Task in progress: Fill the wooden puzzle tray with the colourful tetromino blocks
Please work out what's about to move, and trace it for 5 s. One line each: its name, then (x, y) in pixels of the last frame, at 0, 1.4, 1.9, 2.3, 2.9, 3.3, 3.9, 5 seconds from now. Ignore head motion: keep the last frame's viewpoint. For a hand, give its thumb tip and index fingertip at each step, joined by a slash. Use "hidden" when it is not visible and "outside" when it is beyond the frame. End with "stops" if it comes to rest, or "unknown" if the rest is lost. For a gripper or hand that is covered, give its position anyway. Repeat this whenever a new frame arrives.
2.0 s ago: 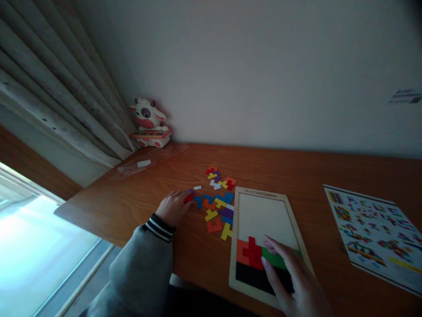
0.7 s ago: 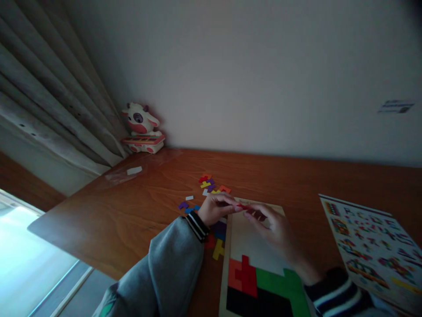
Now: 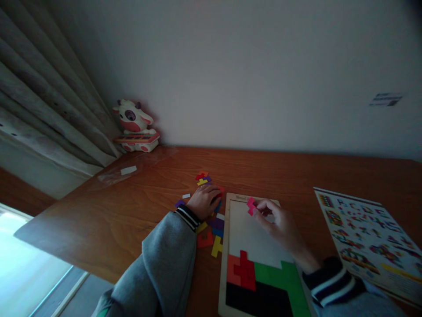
red puzzle block: (251, 206) (251, 206) (246, 213) (245, 212) (243, 217) stops
left hand: (220, 198)/(224, 194) (226, 202)/(228, 199) (230, 203)/(228, 201) (227, 203)/(230, 199) (228, 206)/(228, 201) (227, 204)/(227, 199) (208, 189)/(208, 183) (212, 215)/(209, 205)
right hand: (253, 211)/(256, 215) (249, 213)/(250, 202) (245, 219)/(243, 214) (247, 215)/(243, 208) (246, 217)/(250, 214) stops

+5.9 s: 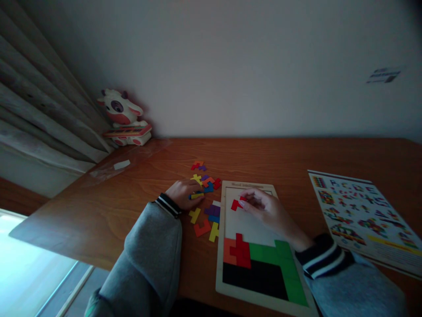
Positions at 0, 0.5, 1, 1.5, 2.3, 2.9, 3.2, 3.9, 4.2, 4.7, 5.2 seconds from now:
red puzzle block: (237, 204) (231, 217) (233, 223) (235, 228) (234, 231) stops
left hand: (203, 196)/(204, 193) (203, 194)/(204, 194) (204, 194)/(204, 194) (204, 194)/(204, 194) (205, 194)/(205, 195) (231, 224)/(234, 202) (234, 233)/(240, 207) (199, 186)/(197, 181) (209, 194)/(210, 190) (208, 193)/(215, 190) (209, 195)/(219, 192)
right hand: (242, 204)/(240, 199) (235, 215)/(232, 212) (234, 220)/(232, 218) (235, 222)/(234, 221) (235, 228)/(236, 225) (238, 242)/(233, 220) (237, 243)/(236, 221) (234, 222)/(234, 219) stops

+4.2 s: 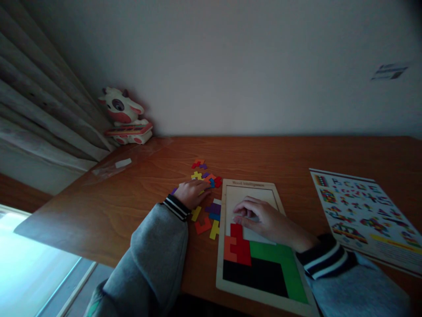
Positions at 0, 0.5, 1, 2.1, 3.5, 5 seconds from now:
blue puzzle block: (209, 187) (208, 191) (211, 192) (225, 204) (228, 224) (228, 224)
left hand: (210, 192)/(211, 188) (209, 191)/(216, 188) (210, 193)/(220, 190) (230, 212)/(234, 211) (229, 206)/(230, 200) (200, 186)/(199, 180)
right hand: (234, 220)/(235, 217) (234, 219)/(235, 217) (235, 218)/(235, 216) (235, 216)/(232, 207) (234, 208)/(231, 208) (235, 214)/(234, 211)

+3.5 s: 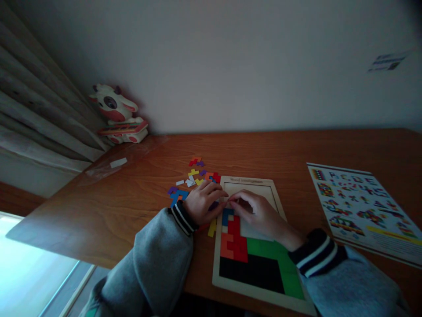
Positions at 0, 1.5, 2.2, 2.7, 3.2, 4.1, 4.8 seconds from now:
left hand: (226, 203)/(227, 197) (197, 184)/(196, 178) (180, 191)/(180, 186) (186, 212)/(194, 202) (179, 212)/(191, 206) (187, 215)/(192, 208) (191, 210)/(189, 197)
right hand: (231, 205)/(228, 205) (233, 211)/(231, 208) (239, 205)/(235, 205) (274, 209)/(269, 207) (281, 208)/(276, 204) (280, 210)/(277, 204) (277, 210)/(274, 202)

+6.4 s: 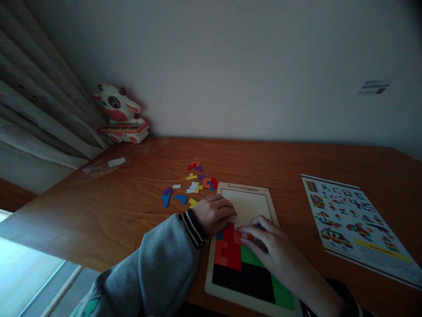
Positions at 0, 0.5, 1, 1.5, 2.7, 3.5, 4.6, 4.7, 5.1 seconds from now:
red puzzle block: (214, 183) (214, 183) (214, 183) (211, 185) (238, 217) (239, 226) stops
left hand: (229, 215)/(236, 216) (225, 218)/(236, 216) (214, 188)/(219, 179) (215, 188)/(215, 179) (234, 213)/(242, 210) (236, 215)/(240, 213) (233, 216)/(240, 207) (219, 194)/(223, 187) (192, 171)/(196, 165)
right hand: (244, 238)/(237, 234) (244, 234)/(235, 234) (253, 226)/(246, 220) (258, 218)/(253, 208) (241, 214)/(236, 208) (245, 223)/(239, 221) (250, 223)/(245, 218) stops

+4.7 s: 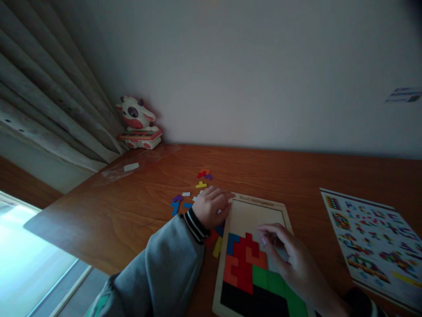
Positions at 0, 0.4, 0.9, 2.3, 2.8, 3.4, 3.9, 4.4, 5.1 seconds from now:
orange puzzle block: (206, 172) (206, 172) hidden (280, 232) (278, 248) (274, 257) (273, 255) (273, 251) (275, 242)
left hand: (229, 205)/(234, 198) (202, 178)/(206, 173) (205, 184)/(206, 183) (258, 260)/(267, 251) (269, 313)/(273, 298) (270, 312)/(273, 296) stops
right hand: (263, 240)/(258, 234) (263, 240)/(258, 235) (265, 241)/(258, 236) (283, 238)/(276, 225) (282, 247)/(274, 240) (276, 255)/(269, 249) (276, 253)/(269, 246) (273, 254)/(269, 244) (279, 246)/(272, 240)

